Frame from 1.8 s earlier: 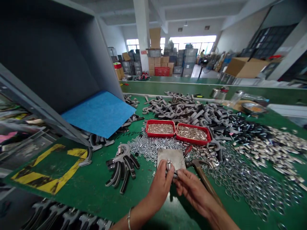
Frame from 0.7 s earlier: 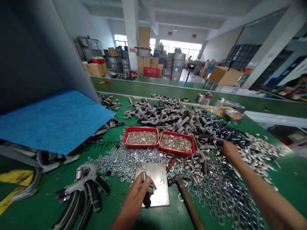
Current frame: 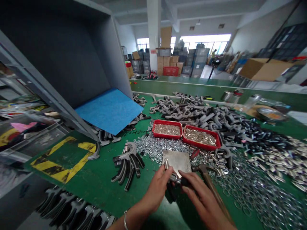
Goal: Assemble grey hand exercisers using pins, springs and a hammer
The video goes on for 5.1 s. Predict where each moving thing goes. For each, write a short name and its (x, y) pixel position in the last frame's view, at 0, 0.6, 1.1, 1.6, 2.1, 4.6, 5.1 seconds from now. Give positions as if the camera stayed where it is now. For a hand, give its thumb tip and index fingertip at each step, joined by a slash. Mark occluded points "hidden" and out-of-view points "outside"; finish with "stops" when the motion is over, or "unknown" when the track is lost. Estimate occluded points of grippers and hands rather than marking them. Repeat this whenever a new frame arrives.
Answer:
grey exerciser handle with spring: (170, 180) (172, 183) (175, 184) (169, 182) (171, 188) (173, 165) (173, 165)
black adjustment knob screw: (183, 181) (183, 183) (180, 190) (178, 188) (176, 192) (174, 173) (174, 173)
wooden-handled claw hammer: (210, 185) (210, 185) (210, 185) (210, 185) (210, 185) (211, 181) (207, 192)
left hand: (171, 166)/(175, 171) (173, 172)/(175, 175) (177, 182)/(178, 183) (172, 177)/(172, 180) (173, 183)/(173, 185) (193, 135)/(191, 136) (189, 140)/(189, 141)
right hand: (186, 189)/(179, 174) (182, 190)/(181, 185) (182, 184)/(180, 211) (174, 192)/(173, 198) (178, 186)/(171, 213) (224, 192)/(219, 180) (215, 202)/(209, 194)

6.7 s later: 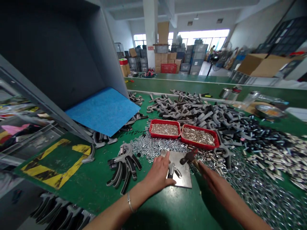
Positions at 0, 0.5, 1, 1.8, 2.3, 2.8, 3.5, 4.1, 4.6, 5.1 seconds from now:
grey exerciser handle with spring: (171, 170) (176, 166) (182, 161) (182, 192) (181, 208) (173, 173) stops
grey hooked exerciser handle: hidden hidden (176, 105) (174, 150) (172, 200) (169, 162) (168, 163) (169, 163) (170, 163) (173, 161)
black adjustment knob screw: (170, 177) hidden hidden hidden hidden (180, 178) stops
wooden-handled claw hammer: (199, 168) (202, 176) (202, 176) (202, 176) (202, 176) (202, 176) (202, 176) (202, 176) (202, 176) (204, 177)
left hand: (177, 186)/(172, 153) (163, 118)/(166, 118) (177, 110)/(178, 108) unknown

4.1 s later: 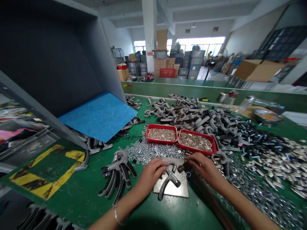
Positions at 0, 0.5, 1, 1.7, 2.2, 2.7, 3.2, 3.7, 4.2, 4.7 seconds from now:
grey exerciser handle with spring: (170, 178) (172, 179) (171, 178) (171, 179) (171, 177) (165, 176) (166, 173) (167, 180) stops
grey hooked exerciser handle: (166, 169) (168, 168) (170, 166) hidden hidden (173, 176) (175, 176) (176, 182) (177, 183) (178, 186)
wooden-handled claw hammer: (201, 183) (201, 183) (202, 185) (187, 181) (188, 177) (223, 190) (220, 190) (218, 190) stops
red-handled screwdriver: (191, 160) (191, 160) (191, 160) (191, 160) (191, 160) (191, 160) (199, 154) (182, 159) (183, 163) (172, 162)
left hand: (167, 167)/(170, 168) (164, 170)/(164, 174) (168, 168)/(167, 170) (170, 183)/(164, 159) (168, 182)/(163, 157) (168, 174)/(166, 163) (165, 179)/(166, 167) (166, 183)/(163, 173) stops
right hand: (191, 159)/(188, 160) (177, 162)/(178, 166) (194, 177)/(200, 177) (184, 179)/(184, 182) (185, 178)/(186, 181) (208, 173)/(212, 180) (193, 159)/(193, 161) (173, 160)/(175, 162) (173, 163)/(175, 164) (167, 164)/(168, 165)

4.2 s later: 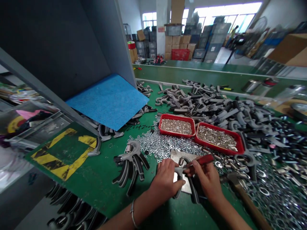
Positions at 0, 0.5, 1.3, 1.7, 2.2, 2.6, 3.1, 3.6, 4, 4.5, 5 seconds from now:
red-handled screwdriver: (202, 161) (189, 159) (191, 165) (216, 153) (202, 159) (191, 148) (195, 158) (191, 159) stops
left hand: (181, 181)/(179, 170) (182, 180)/(179, 169) (182, 181)/(180, 170) (183, 180)/(179, 171) (182, 181)/(179, 170) (183, 181)/(179, 170) (182, 181)/(187, 174) (181, 183)/(179, 166) (181, 183)/(179, 166) (180, 170)/(181, 160) (174, 124)/(172, 123)
right hand: (194, 162)/(195, 162) (186, 163)/(187, 163) (187, 167)/(190, 167) (207, 161)/(204, 160) (193, 162)/(193, 163) (194, 154)/(187, 161) (203, 169)/(202, 164) (186, 174)/(186, 176) (186, 171)/(185, 172) (215, 160)/(215, 160) (184, 128)/(185, 130)

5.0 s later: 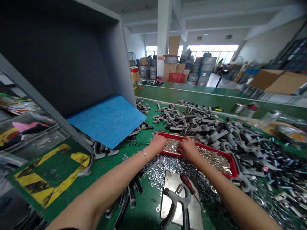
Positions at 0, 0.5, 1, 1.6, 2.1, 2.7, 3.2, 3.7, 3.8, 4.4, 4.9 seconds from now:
grey exerciser handle with spring: (174, 199) (174, 199) (173, 203) (173, 203) (175, 206) (173, 211) (175, 213) (174, 208) (174, 208) (174, 208) (178, 210)
grey hooked exerciser handle: (185, 205) (185, 205) (185, 211) (184, 213) (184, 216) (184, 222) (184, 226) (187, 216) stops
black adjustment knob screw: (166, 191) (166, 191) (166, 192) hidden hidden hidden hidden (165, 200) stops
left hand: (168, 144)/(167, 142) (167, 150)/(170, 150) (164, 207)/(167, 207) (167, 202)/(166, 197) (179, 200)/(177, 201) (180, 208)/(177, 207) (178, 219)/(181, 210) outside outside outside (184, 206)/(180, 208)
right hand: (179, 148)/(180, 150) (190, 164)/(188, 165) (184, 204)/(184, 208) (182, 203)/(180, 204) (183, 208)/(180, 207) (185, 214)/(181, 211) outside/(180, 215) outside outside outside outside

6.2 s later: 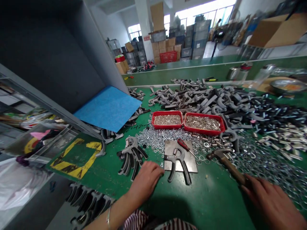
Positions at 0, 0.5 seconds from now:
wooden-handled claw hammer: (232, 169) (210, 165)
left hand: (161, 172)/(165, 169) (168, 187)/(167, 187)
right hand: (243, 193)/(243, 180) (220, 185)/(217, 176)

